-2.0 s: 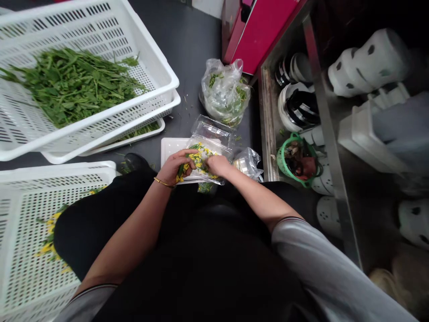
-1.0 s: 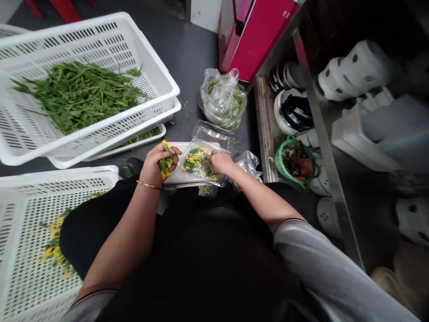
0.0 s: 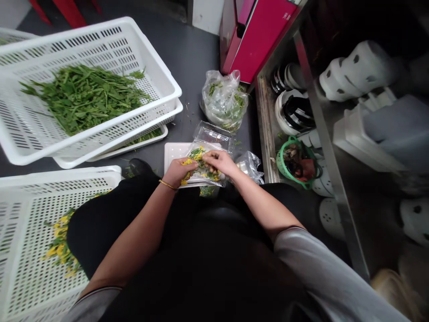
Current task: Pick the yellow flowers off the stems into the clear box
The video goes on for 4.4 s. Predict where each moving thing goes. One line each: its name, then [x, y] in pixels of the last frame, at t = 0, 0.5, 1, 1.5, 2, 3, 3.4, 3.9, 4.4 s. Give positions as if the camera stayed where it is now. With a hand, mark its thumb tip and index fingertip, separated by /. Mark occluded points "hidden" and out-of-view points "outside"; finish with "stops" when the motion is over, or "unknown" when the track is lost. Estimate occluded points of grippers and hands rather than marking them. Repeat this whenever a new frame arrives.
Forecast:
bunch of yellow flowers: [188, 168] [181, 168] [178, 164] [186, 170] [168, 162] [186, 169] [168, 166] [173, 165] [178, 165]
left hand: [202, 166]/[197, 166] [191, 161]/[189, 162] [189, 155]/[188, 156] [200, 168]/[194, 173] [168, 151]/[175, 153] [200, 162]/[196, 165] [174, 152]/[177, 156] [183, 154]/[180, 159] [191, 157]/[188, 159]
right hand: [201, 160]/[202, 164] [199, 162]/[198, 161] [201, 163]/[201, 163] [197, 164]/[198, 166] [196, 165]/[198, 162] [197, 170]/[201, 169] [204, 168]/[201, 166] [196, 164]/[194, 165] [200, 172]/[199, 171]

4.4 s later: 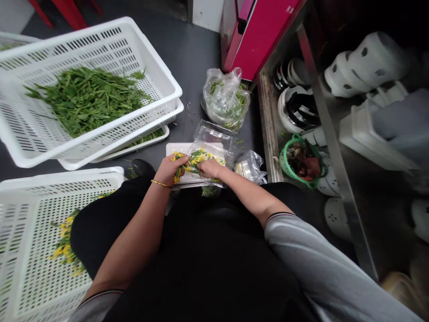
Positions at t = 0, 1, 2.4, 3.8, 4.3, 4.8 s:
left hand: [192, 158]/[189, 159] [192, 163]/[188, 161] [197, 160]/[193, 158] [66, 202]/[65, 206] [192, 156]/[191, 157] [203, 165]/[203, 164]
right hand: [202, 172]/[201, 171] [207, 176]/[209, 177] [204, 160]/[205, 161] [206, 163]/[204, 162] [206, 163]/[204, 162] [204, 159]/[209, 165]

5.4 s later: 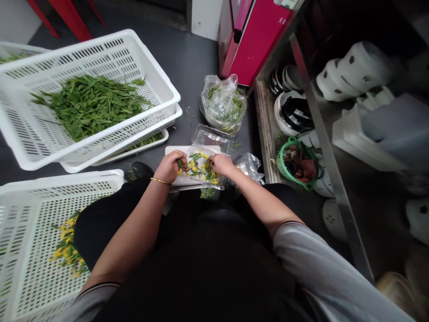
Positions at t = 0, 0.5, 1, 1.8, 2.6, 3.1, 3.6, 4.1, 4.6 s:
bunch of yellow flowers: [180, 165] [190, 162] [196, 168] [196, 166] [191, 172] [192, 168] [192, 174] [191, 173] [176, 170]
left hand: [185, 155]/[185, 157] [195, 164]/[194, 162] [202, 173]/[198, 178] [204, 167]/[201, 167] [202, 167]/[196, 169] [200, 163]/[197, 163] [204, 168]/[201, 171] [200, 169]/[194, 172] [183, 163]/[182, 164]
right hand: [212, 166]/[210, 164] [204, 165]/[203, 165] [203, 161]/[203, 158] [206, 163]/[210, 163] [218, 168]/[216, 166] [203, 167]/[207, 165] [203, 163]/[203, 161] [195, 159]/[199, 162] [203, 165]/[204, 163]

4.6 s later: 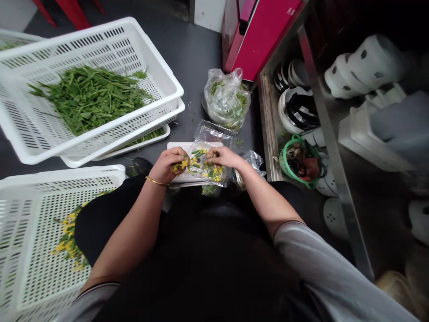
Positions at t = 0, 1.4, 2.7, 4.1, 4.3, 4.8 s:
bunch of yellow flowers: [180, 166] [178, 158] [183, 158] [169, 158] [173, 159] [186, 164]
left hand: [187, 159]/[185, 160] [193, 155]/[186, 156] [196, 153]/[188, 159] [172, 148]/[179, 144] [181, 148]/[175, 153] [201, 159]/[194, 160]
right hand: [206, 162]/[207, 160] [196, 162]/[197, 163] [190, 170]/[196, 174] [206, 149]/[205, 149] [201, 155]/[200, 151] [205, 159]/[206, 160]

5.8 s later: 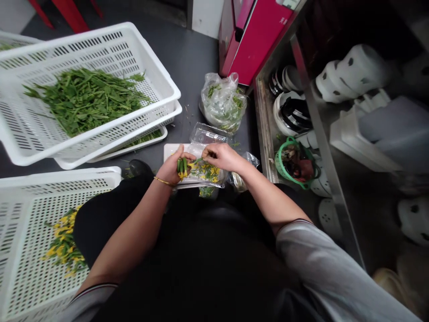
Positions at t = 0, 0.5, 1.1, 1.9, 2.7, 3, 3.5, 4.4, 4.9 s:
bunch of yellow flowers: [183, 166] [182, 172] [181, 165] [189, 163] [179, 160] [166, 157] [169, 158] [170, 168] [187, 163]
left hand: [192, 149]/[195, 160] [191, 164]/[193, 169] [190, 152]/[188, 156] [201, 155]/[197, 156] [190, 152]/[186, 155] [164, 139]/[165, 145] [171, 139]/[171, 150] [181, 154]/[180, 158] [196, 166]/[194, 166]
right hand: [206, 158]/[204, 160] [202, 163]/[202, 165] [211, 159]/[210, 159] [198, 157]/[204, 159] [188, 155]/[194, 158] [198, 161]/[200, 161] [197, 157]/[198, 157] [191, 165]/[191, 164] [202, 163]/[201, 164]

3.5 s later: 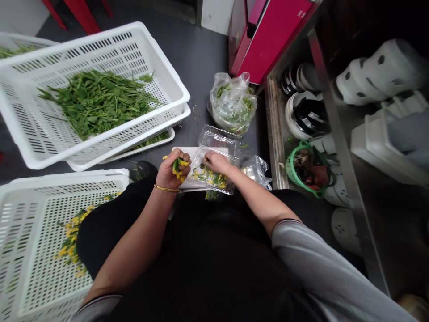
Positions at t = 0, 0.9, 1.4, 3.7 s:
bunch of yellow flowers: [178, 167] [178, 176] [196, 170] hidden
left hand: [180, 147]/[180, 158] [190, 162]/[188, 165] [205, 173]/[203, 173] [205, 143]/[196, 136]
right hand: [205, 161]/[205, 162] [199, 170]/[198, 167] [211, 170]/[210, 171] [265, 178]/[263, 181]

